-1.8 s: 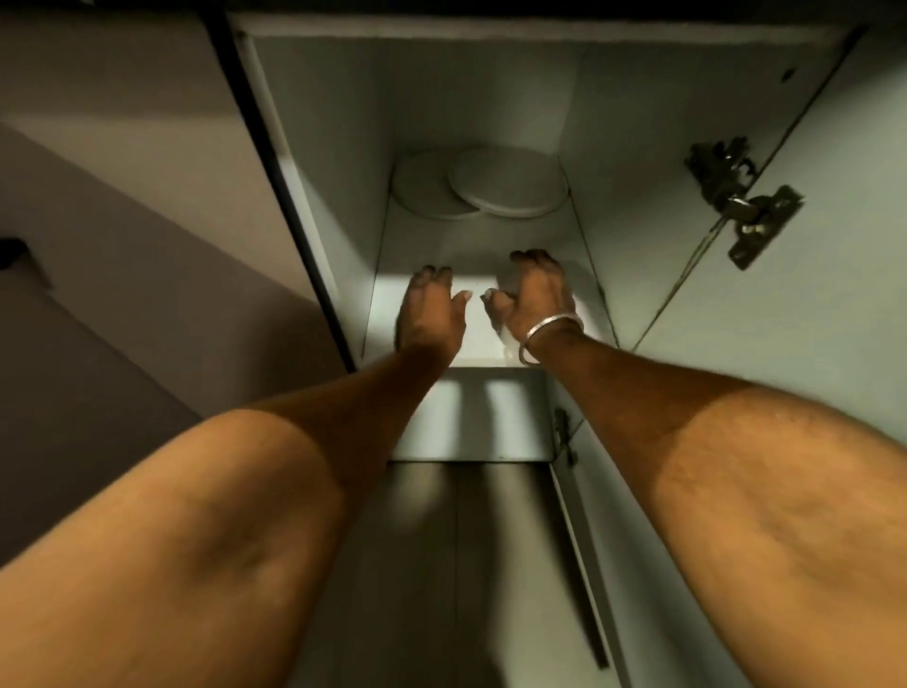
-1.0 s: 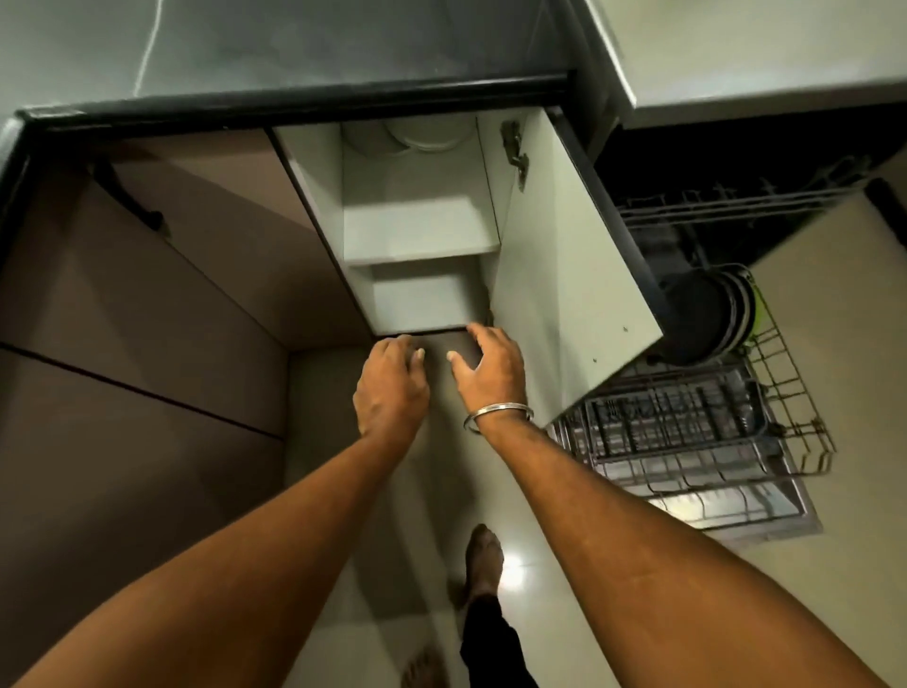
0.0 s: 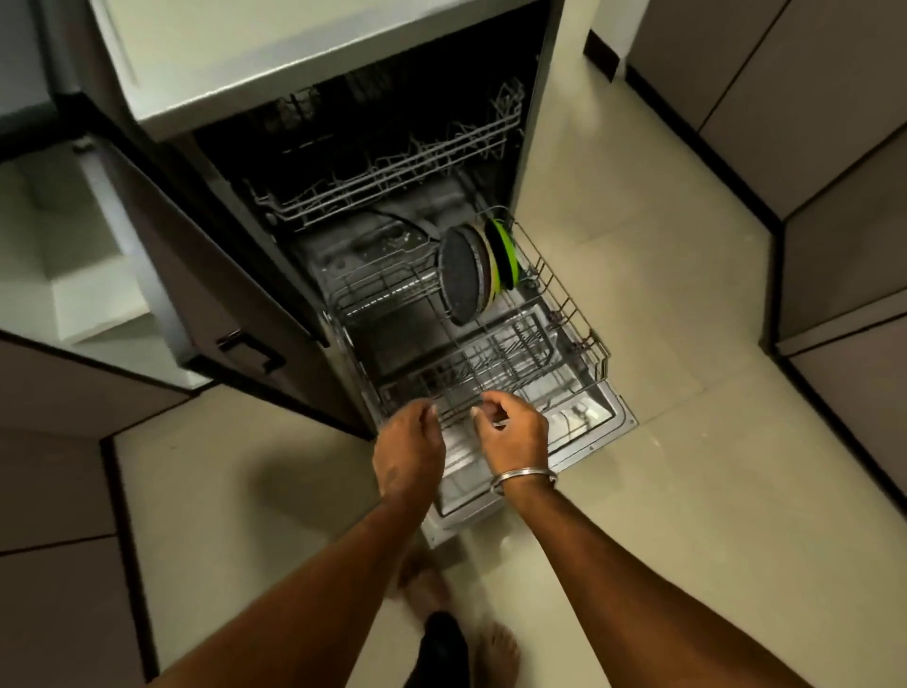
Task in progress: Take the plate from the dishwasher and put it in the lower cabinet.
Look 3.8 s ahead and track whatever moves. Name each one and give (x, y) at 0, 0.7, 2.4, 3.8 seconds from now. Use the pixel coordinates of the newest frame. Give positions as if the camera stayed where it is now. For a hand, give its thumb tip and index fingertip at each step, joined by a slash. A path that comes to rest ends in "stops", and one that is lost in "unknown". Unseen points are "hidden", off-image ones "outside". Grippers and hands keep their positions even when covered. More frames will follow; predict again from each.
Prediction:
dark speckled plate: (459, 274) (459, 274) (461, 263) (325, 535)
tan speckled plate: (486, 267) (486, 267) (482, 265) (392, 521)
left hand: (431, 406)/(436, 409) (483, 286)/(481, 296) (475, 280)/(470, 283) (315, 580)/(307, 589)
right hand: (475, 413)/(480, 397) (508, 298)/(505, 293) (489, 311)/(490, 304) (419, 585)/(413, 577)

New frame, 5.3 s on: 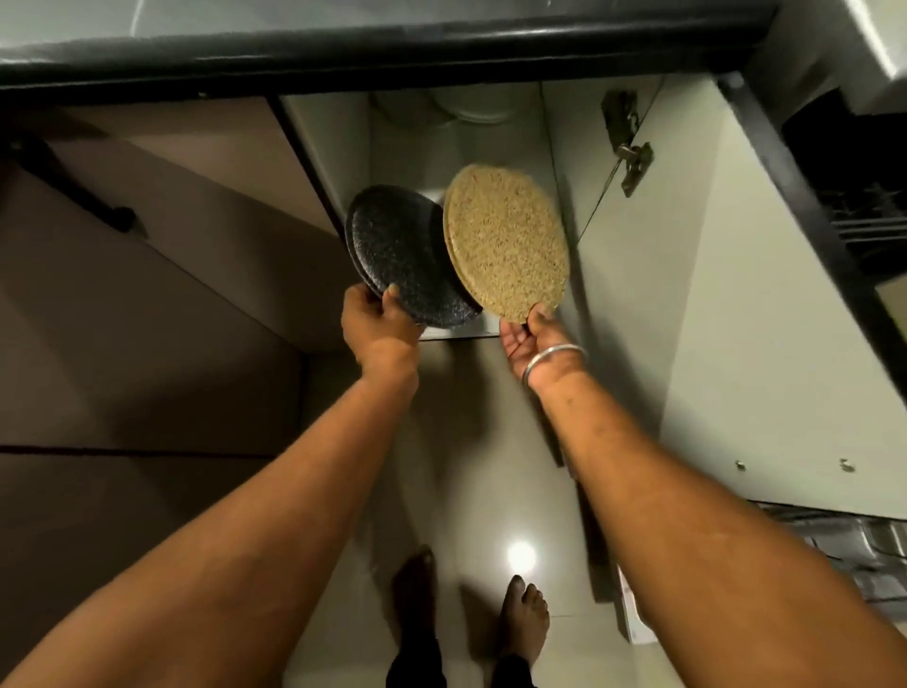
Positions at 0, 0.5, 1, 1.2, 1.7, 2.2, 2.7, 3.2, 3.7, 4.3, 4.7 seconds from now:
dark speckled plate: (411, 255) (410, 236) (415, 211) (413, 198) stops
tan speckled plate: (506, 243) (498, 227) (492, 202) (491, 195) (493, 199) stops
left hand: (389, 284)/(387, 289) (399, 259)/(397, 260) (409, 267)/(406, 257) (406, 264)/(407, 238) unknown
right hand: (527, 311)/(526, 301) (516, 272)/(514, 270) (509, 251)/(512, 251) (506, 236)/(509, 238) unknown

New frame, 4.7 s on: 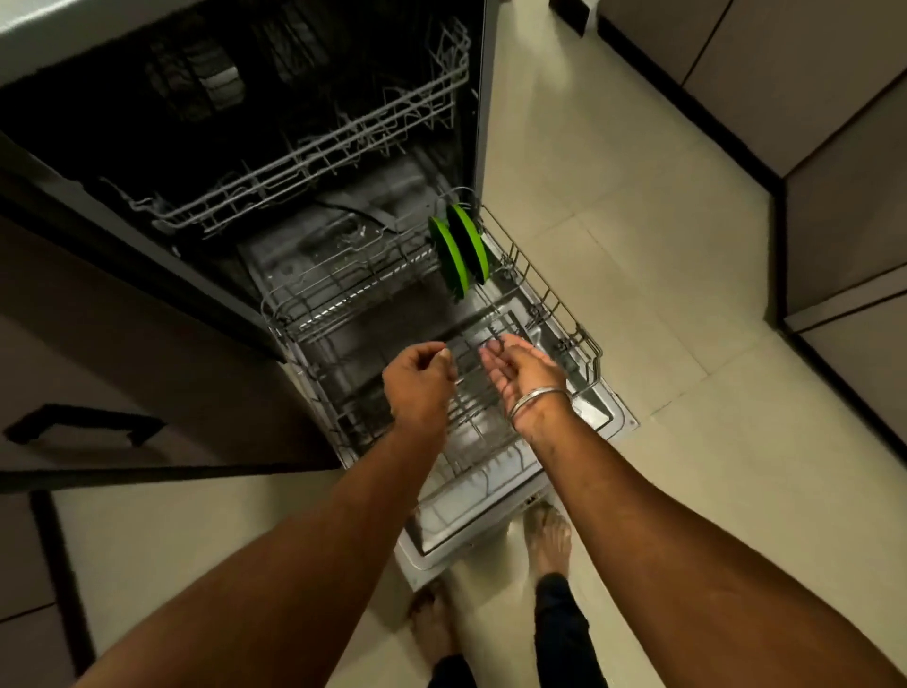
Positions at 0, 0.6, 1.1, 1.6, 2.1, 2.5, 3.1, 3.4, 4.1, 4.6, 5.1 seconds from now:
green plastic plate: (449, 257) (449, 257) (444, 247) (443, 240) (423, 238) (399, 276) (379, 402) (333, 521) (17, 680) outside outside
green plastic plate: (471, 243) (471, 243) (470, 241) (474, 232) (471, 227) (472, 256) (476, 400) (435, 544) (62, 679) outside outside
left hand: (444, 358)/(446, 350) (454, 276)/(455, 273) (461, 268)/(463, 277) (457, 262)/(456, 269) (440, 261)/(439, 268) (385, 308)/(390, 303) (353, 468)/(358, 474) (287, 613)/(291, 621) outside outside outside
right hand: (502, 348)/(498, 340) (498, 286)/(479, 288) (485, 280)/(475, 275) (488, 274)/(481, 269) (497, 261)/(488, 253) (502, 309)/(502, 294) (520, 477)/(526, 439) (501, 643)/(503, 571) outside/(132, 677) outside outside

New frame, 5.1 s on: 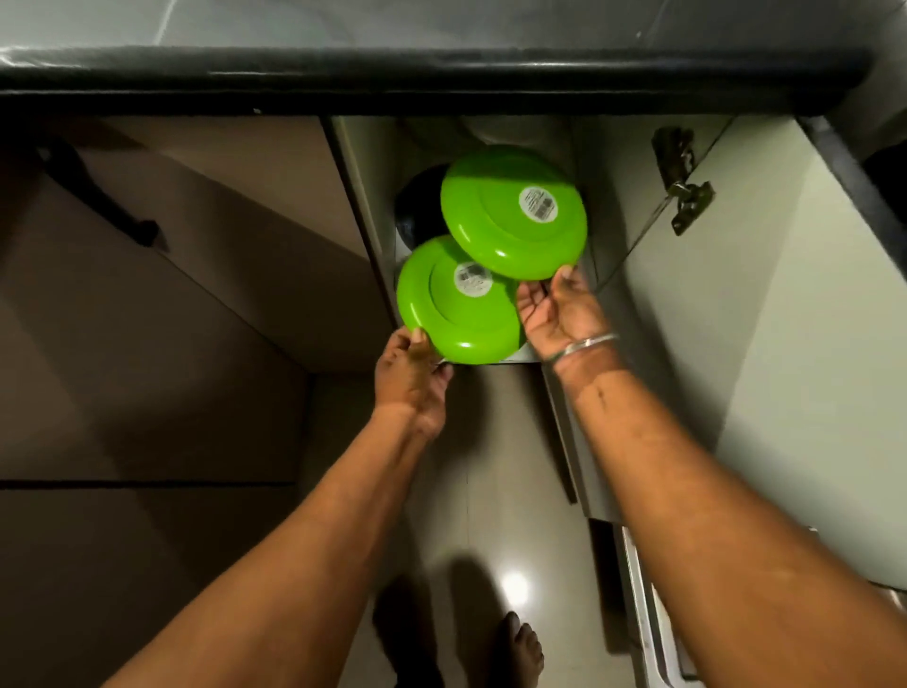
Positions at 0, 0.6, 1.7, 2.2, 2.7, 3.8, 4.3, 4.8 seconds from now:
green plastic plate: (459, 301) (461, 231) (450, 195) (477, 201) (476, 202) (487, 194) (487, 199) (490, 202)
green plastic plate: (513, 211) (508, 153) (489, 106) (475, 105) (462, 105) (484, 92) (483, 96) (483, 100)
left hand: (420, 330)/(425, 334) (433, 255)/(436, 252) (427, 222)/(419, 211) (451, 218)/(444, 204) (464, 215)/(455, 221) (468, 209)/(463, 219) stops
right hand: (547, 268)/(552, 256) (528, 199)/(530, 185) (489, 136)/(516, 127) unknown

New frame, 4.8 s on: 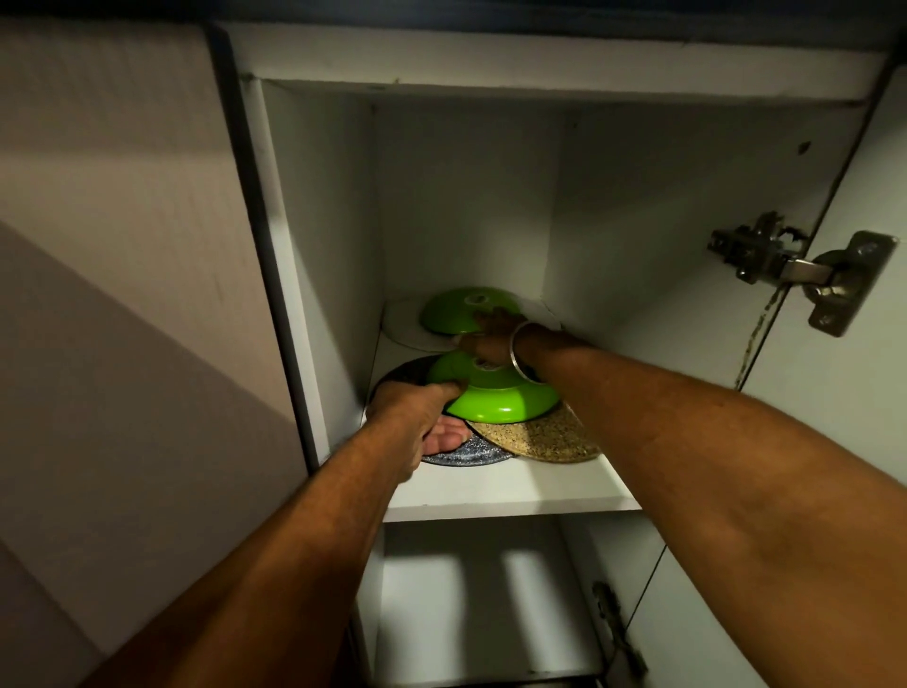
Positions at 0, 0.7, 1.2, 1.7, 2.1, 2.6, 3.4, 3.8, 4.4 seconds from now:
green plastic plate: (492, 386) (489, 393) (486, 391) (482, 394) (480, 389) (487, 364) stops
green plastic plate: (471, 311) (450, 309) (450, 309) (450, 309) (450, 309) (450, 309) hidden hidden hidden
cabinet door with black handle: (836, 383) (836, 383) (836, 383) (836, 383) (836, 383) (836, 383) (836, 383) (836, 383) outside
left hand: (467, 386)/(456, 414) (457, 389)/(449, 417) (447, 389)/(448, 415) (436, 394)/(443, 410) (431, 390)/(430, 389) (455, 394)/(440, 378) (638, 284)/(469, 239) unknown
right hand: (454, 342)/(477, 310) (465, 354)/(488, 317) (467, 364)/(495, 330) (473, 366)/(501, 338) (493, 351)/(510, 340) (499, 342)/(516, 333) (653, 262)/(661, 279) unknown

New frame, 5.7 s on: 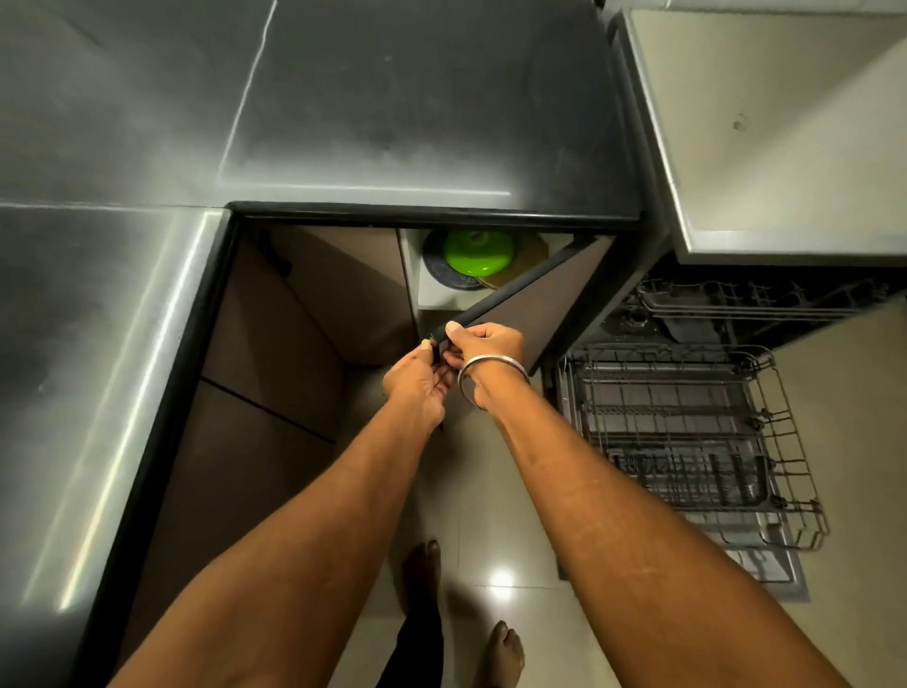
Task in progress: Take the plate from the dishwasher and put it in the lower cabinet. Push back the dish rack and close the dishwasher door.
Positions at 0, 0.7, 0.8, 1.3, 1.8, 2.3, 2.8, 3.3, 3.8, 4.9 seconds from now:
cabinet door with black handle: (517, 312) (518, 292) (519, 289) (492, 297) stops
large wire dish rack: (680, 440) (680, 440) (680, 440) (680, 440) (680, 440) (680, 440) (680, 440) (680, 440) (680, 440) (718, 398)
left hand: (434, 345)/(439, 346) (396, 269)/(399, 271) (393, 273)/(396, 267) (413, 281)/(404, 264) (486, 371)/(470, 357) (660, 554)/(636, 523) (781, 606)/(747, 571) (840, 518)/(813, 504) (726, 519)/(718, 515) (696, 477)/(700, 473)
right hand: (448, 330)/(456, 341) (412, 263)/(414, 258) (418, 271)/(415, 254) (435, 287)/(440, 252) (521, 407)/(519, 360) (691, 612)/(685, 541) (847, 665)/(841, 602) outside/(897, 524) (788, 541)/(780, 528) (736, 475)/(743, 471)

